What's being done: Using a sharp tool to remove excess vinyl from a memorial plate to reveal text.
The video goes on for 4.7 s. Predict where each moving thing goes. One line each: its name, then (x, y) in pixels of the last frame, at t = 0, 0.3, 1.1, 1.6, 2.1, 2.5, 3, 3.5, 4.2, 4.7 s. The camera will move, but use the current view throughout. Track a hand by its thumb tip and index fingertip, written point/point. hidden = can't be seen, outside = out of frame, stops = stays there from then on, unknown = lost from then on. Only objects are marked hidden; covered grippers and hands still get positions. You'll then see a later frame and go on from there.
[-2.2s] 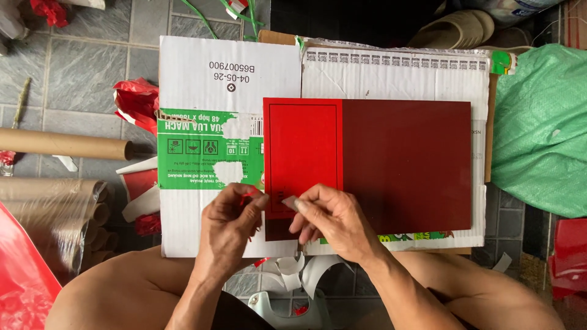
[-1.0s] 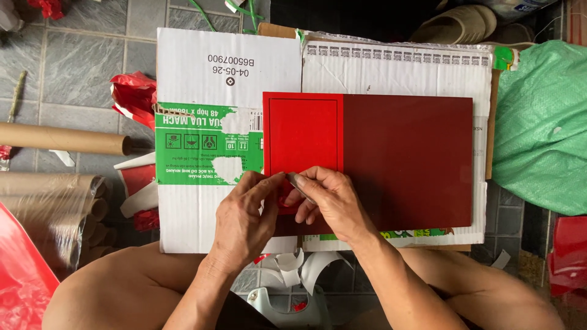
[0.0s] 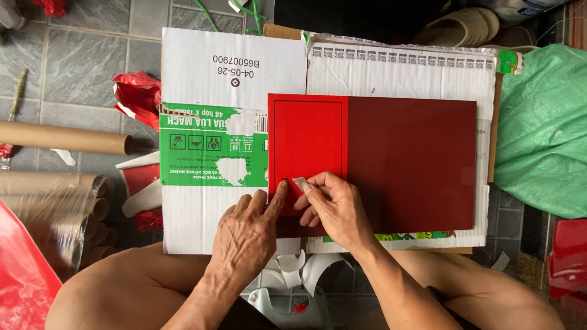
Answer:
small metal blade: (301, 184) (299, 187) (293, 189) (288, 200) (302, 194) stops
left hand: (266, 219)/(281, 180) (262, 220)/(277, 189) (273, 219)/(280, 184) (275, 222)/(277, 201) (265, 221)/(271, 207) (274, 225)/(283, 190) (279, 222)/(288, 185) (277, 216)/(281, 187) (289, 200)/(288, 184) (289, 194)/(287, 185)
right hand: (305, 184)/(303, 191) (302, 187)/(300, 193) (295, 190)/(296, 196) (295, 203)/(291, 212) (305, 194)/(303, 201) (302, 194)/(302, 199) stops

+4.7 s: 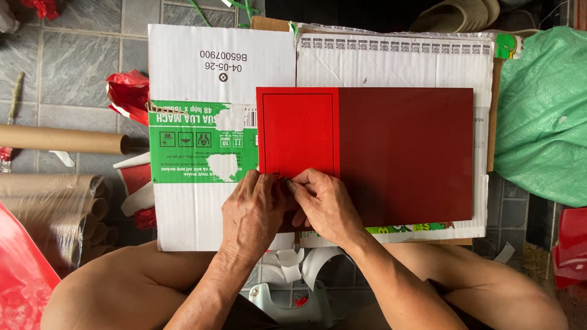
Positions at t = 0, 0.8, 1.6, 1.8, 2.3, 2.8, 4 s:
small metal blade: (291, 185) (286, 182) (284, 178) (283, 181) hidden hidden (291, 158)
small wad of red vinyl scraps: hidden hidden (250, 206) (237, 233) (224, 244) hidden hidden
left hand: (276, 187)/(273, 178) (273, 188)/(270, 180) (266, 195)/(264, 191) (252, 223)/(250, 215) (235, 235)/(237, 221) (227, 232)/(240, 232) (271, 192)/(273, 167)
right hand: (291, 185)/(289, 190) (290, 183)/(291, 189) (288, 178)/(290, 187) (286, 178)/(290, 188) (283, 207)/(291, 206) (284, 215)/(289, 215) (293, 158)/(295, 164)

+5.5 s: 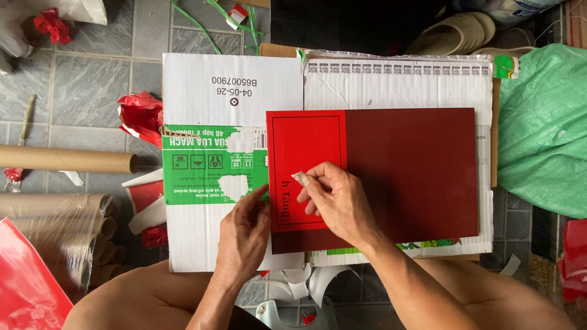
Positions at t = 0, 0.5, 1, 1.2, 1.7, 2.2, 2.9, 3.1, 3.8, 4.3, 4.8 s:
small metal blade: (300, 178) (314, 187) (304, 205) stops
left hand: (266, 208)/(265, 188) (275, 218)/(272, 217) (275, 241)/(274, 227) (279, 248)/(280, 221) (289, 238)/(289, 207) (288, 233)/(289, 207) (288, 236)/(290, 209) (286, 226)/(290, 204) (281, 236)/(285, 214) (287, 235)/(290, 204) (287, 235)/(291, 204)
right hand: (306, 178)/(305, 183) (317, 187)/(316, 190) (306, 205)/(307, 211) (303, 207)/(305, 212) (303, 206)/(305, 212) (306, 203)/(302, 210) (302, 206)/(302, 213) (306, 201)/(301, 209) (307, 204)/(307, 208) (304, 204)/(306, 208) (301, 203)/(303, 209)

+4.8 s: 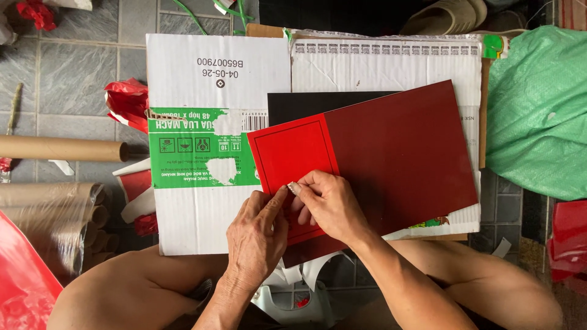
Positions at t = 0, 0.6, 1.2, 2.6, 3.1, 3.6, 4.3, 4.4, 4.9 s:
small metal blade: (294, 188) (297, 196) (291, 189) (294, 186) (292, 180) (316, 209) hidden hidden hidden
small wad of red vinyl scraps: hidden (242, 220) hidden hidden hidden (247, 235) hidden hidden hidden
left hand: (280, 218)/(285, 187) (264, 214)/(263, 213) (273, 220)/(278, 191) (278, 216)/(281, 186) (275, 200)/(281, 179) (269, 231)/(270, 227) (271, 259)/(274, 237) (268, 262)/(274, 246) (270, 263)/(274, 241)
right hand: (294, 186)/(296, 192) (300, 199)/(296, 204) (293, 189)/(295, 193) (296, 185)/(297, 190) (296, 178)/(291, 185) (322, 213)/(317, 214) (284, 217)/(290, 215) (285, 223)/(291, 223) (274, 198)/(280, 194)

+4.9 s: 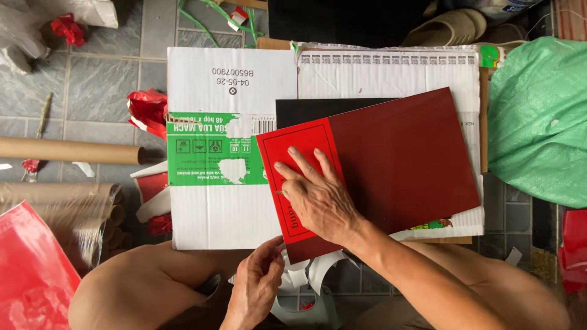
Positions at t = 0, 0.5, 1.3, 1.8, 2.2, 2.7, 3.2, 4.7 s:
small metal blade: hidden (351, 183) (338, 197) (339, 197) (339, 197) (333, 200) (330, 201) (327, 199)
left hand: (282, 260)/(285, 240) (282, 270)/(291, 253) (313, 238)/(315, 200) (309, 229)/(313, 192) (304, 218)/(310, 182) (315, 263)/(322, 237) (315, 241)/(316, 204) (311, 225)/(314, 201)
right hand: (287, 197)/(292, 192) (359, 187)/(354, 189) (345, 198)/(340, 201) (346, 199)/(340, 202) (346, 197)/(340, 200) (337, 200)/(335, 204) stops

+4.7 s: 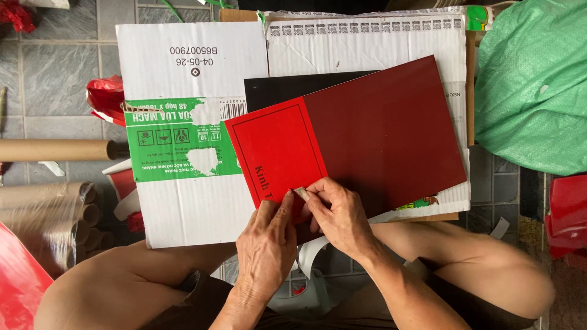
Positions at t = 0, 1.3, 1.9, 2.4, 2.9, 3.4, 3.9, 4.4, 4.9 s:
left hand: (286, 221)/(288, 195) (287, 229)/(289, 197) (294, 206)/(286, 191) (291, 200)/(287, 197) (275, 212)/(267, 204) (274, 228)/(279, 208) (289, 224)/(289, 186) (285, 222)/(285, 188) (288, 205)/(285, 190)

